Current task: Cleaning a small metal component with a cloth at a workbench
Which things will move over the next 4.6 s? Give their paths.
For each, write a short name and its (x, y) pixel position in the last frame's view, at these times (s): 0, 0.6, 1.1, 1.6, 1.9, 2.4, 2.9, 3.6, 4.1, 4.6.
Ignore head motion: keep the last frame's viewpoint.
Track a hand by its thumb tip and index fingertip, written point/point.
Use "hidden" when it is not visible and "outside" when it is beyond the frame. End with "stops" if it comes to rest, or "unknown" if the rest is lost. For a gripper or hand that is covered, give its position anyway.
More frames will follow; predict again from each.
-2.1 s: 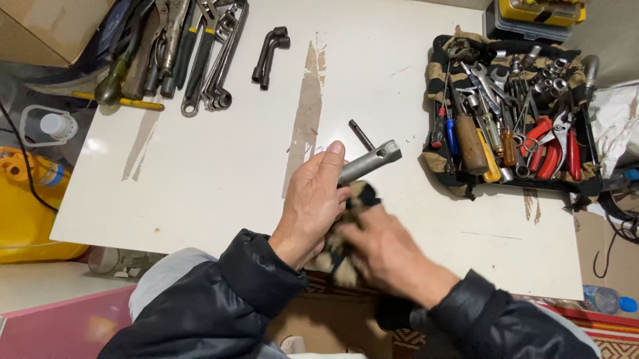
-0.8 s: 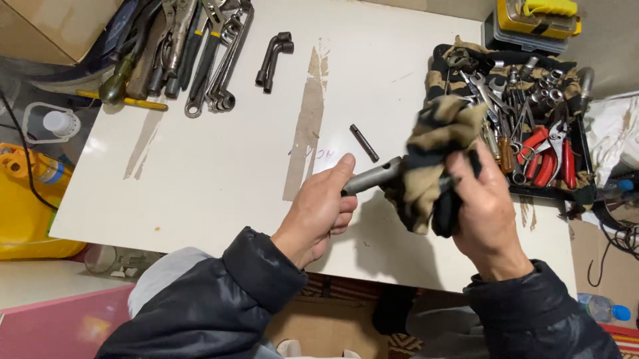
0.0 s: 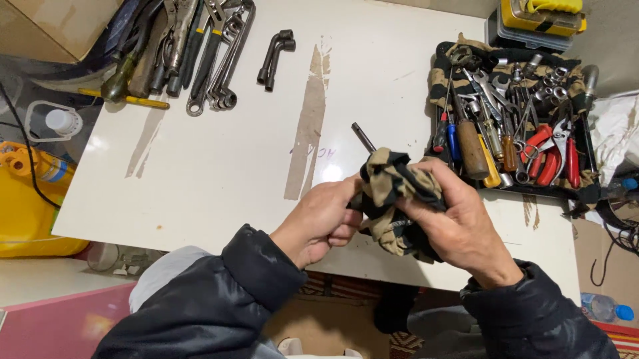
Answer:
gray metal tubular socket wrench: (361, 191) (356, 200) (362, 197) (364, 205) (366, 209) (369, 217) (379, 183) (381, 207) (370, 214) (364, 207)
black and tan striped cloth: (397, 199) (401, 206) (402, 198) (413, 190) (409, 190) (413, 187) (445, 166) (399, 186) (389, 189) (395, 178)
left hand: (364, 173)/(358, 200) (356, 173)/(359, 198) (366, 164)/(351, 200) (386, 178)/(362, 206) (377, 173)/(379, 204) (382, 178)/(392, 210) (374, 171)/(381, 208) (379, 183)/(367, 220) (376, 181)/(373, 209) (370, 167)/(364, 206)
right hand: (399, 199)/(399, 182) (401, 192)/(396, 178) (408, 183)/(398, 160) (423, 171)/(418, 171) (415, 187)/(416, 163) (415, 185)/(414, 169) (459, 150)/(460, 125) (404, 173)/(403, 161) (394, 188)/(392, 164) (405, 183)/(407, 147)

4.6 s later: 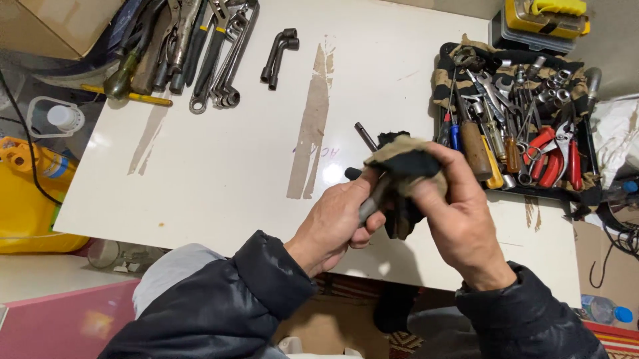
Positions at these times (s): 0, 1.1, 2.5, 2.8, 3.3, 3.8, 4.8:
gray metal tubular socket wrench: (369, 206) (385, 207) (380, 178) (378, 181) (374, 185) (370, 190) (385, 196)
black and tan striped cloth: (401, 177) (412, 204) (428, 173) (385, 187) (389, 175) (400, 176) (417, 191)
left hand: (376, 166)/(370, 206) (403, 213)/(372, 211) (363, 161)/(383, 199) (353, 153)/(367, 199) (357, 158)/(392, 163) (367, 152)/(362, 202) (383, 171)/(389, 218)
right hand: (412, 183)/(414, 146) (407, 185)/(405, 166) (437, 165)/(438, 144) (392, 195)/(394, 167) (397, 185)/(395, 155) (406, 175)/(405, 148) (419, 162)/(425, 138)

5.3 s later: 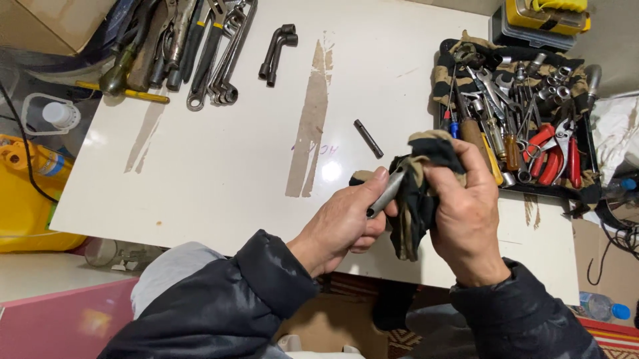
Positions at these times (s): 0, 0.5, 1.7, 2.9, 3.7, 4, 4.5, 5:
gray metal tubular socket wrench: (387, 192) (370, 205) (383, 190) (393, 194) (391, 189) (391, 187) (390, 188) (389, 193)
black and tan striped cloth: (419, 189) (391, 192) (405, 208) (415, 205) (415, 204) (418, 204) (416, 209) (417, 211)
left hand: (385, 168)/(391, 214) (372, 163)/(382, 200) (380, 169)/(367, 209) (386, 175)/(374, 221) (388, 168)/(376, 202) (385, 167)/(381, 204) (383, 164)/(389, 210) (381, 168)/(388, 213)
right hand: (426, 162)/(427, 141) (389, 190)/(389, 157) (405, 178)/(403, 159) (417, 173)/(407, 164) (425, 169)/(423, 170) (419, 180)/(415, 162) (411, 186)/(407, 157) (409, 186)/(406, 162)

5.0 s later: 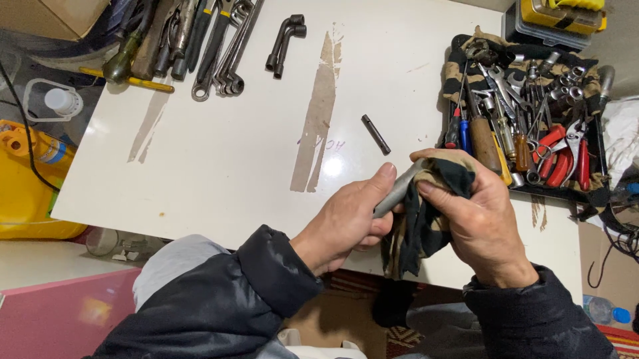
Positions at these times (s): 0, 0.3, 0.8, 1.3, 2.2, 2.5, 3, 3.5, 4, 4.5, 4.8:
gray metal tubular socket wrench: (397, 190) (394, 181) (389, 165) (371, 154) (344, 111) (370, 149) (388, 152) (375, 200) (382, 199) (391, 200) hidden
black and tan striped cloth: (425, 209) (416, 210) (414, 195) (424, 189) (392, 178) (433, 179) (394, 184) (407, 174) (419, 225) (415, 220) (414, 230)
left hand: (390, 165)/(396, 211) (400, 179)/(386, 217) (384, 163)/(390, 189) (392, 172)/(381, 180) (365, 137)/(356, 145) (375, 154)/(355, 177) (366, 151)/(376, 182) (386, 166)/(377, 199) (401, 198)/(388, 199) (392, 189)/(382, 215) (423, 196)/(395, 206)
right hand: (419, 184)/(416, 160) (415, 176)/(423, 176) (431, 165)/(411, 156) (460, 164)/(447, 160) (428, 188)/(427, 197) (472, 170)/(444, 172) (396, 192)/(394, 165) (421, 197)/(425, 147) (424, 181)/(427, 171) (424, 187)/(423, 168) (416, 184)/(412, 187)

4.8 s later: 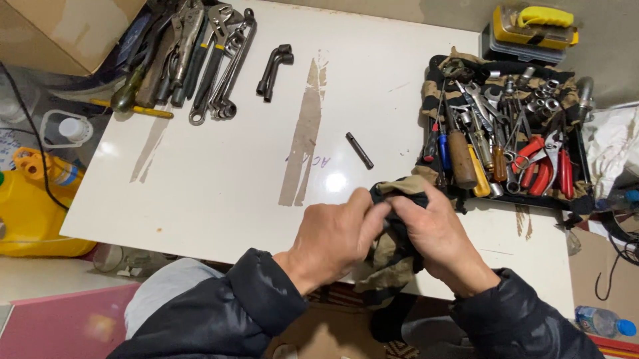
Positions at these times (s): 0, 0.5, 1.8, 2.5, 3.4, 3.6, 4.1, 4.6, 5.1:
gray metal tubular socket wrench: hidden hidden (378, 213) hidden (350, 216) (338, 217) (356, 168) (347, 155) (350, 191)
black and tan striped cloth: (393, 239) (394, 233) (397, 235) (399, 237) (377, 243) (372, 235) (382, 205) (396, 165) (379, 169)
left hand: (392, 206)/(371, 216) (387, 210)/(366, 219) (358, 188)/(348, 213) (376, 210)/(354, 225) (352, 195)/(336, 205) (336, 184)/(342, 214) (370, 186)/(375, 188) (343, 149)/(362, 162) (355, 155)/(360, 198)
right hand: (394, 195)/(391, 198) (394, 187)/(393, 187) (428, 168)/(390, 193) (403, 193)/(410, 207) (373, 192)/(381, 210) (365, 227)/(368, 226) (401, 178)/(396, 186) (417, 148)/(419, 156) (384, 168)/(388, 131)

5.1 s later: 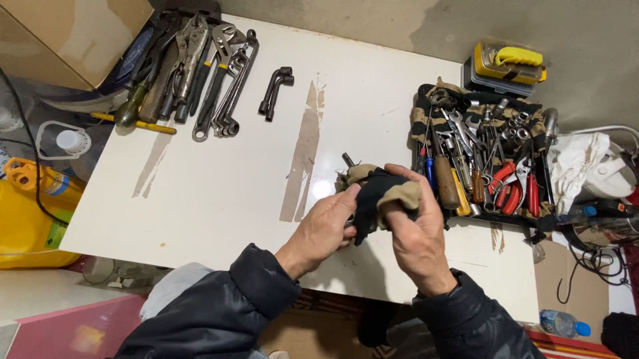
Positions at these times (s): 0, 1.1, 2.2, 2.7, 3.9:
gray metal tubular socket wrench: (350, 215) (356, 209) (366, 223) (352, 228) (363, 226)
black and tan striped cloth: (377, 197) (374, 195) (385, 220) (383, 209) (378, 220)
left hand: (355, 184)/(359, 222) (351, 184)/(354, 219) (383, 223)/(359, 228) (377, 215)/(357, 233) (363, 203)/(365, 243)
right hand: (382, 197)/(385, 164) (377, 194)/(373, 189) (378, 192)/(374, 211) (383, 190)/(377, 205) (387, 201)/(376, 201)

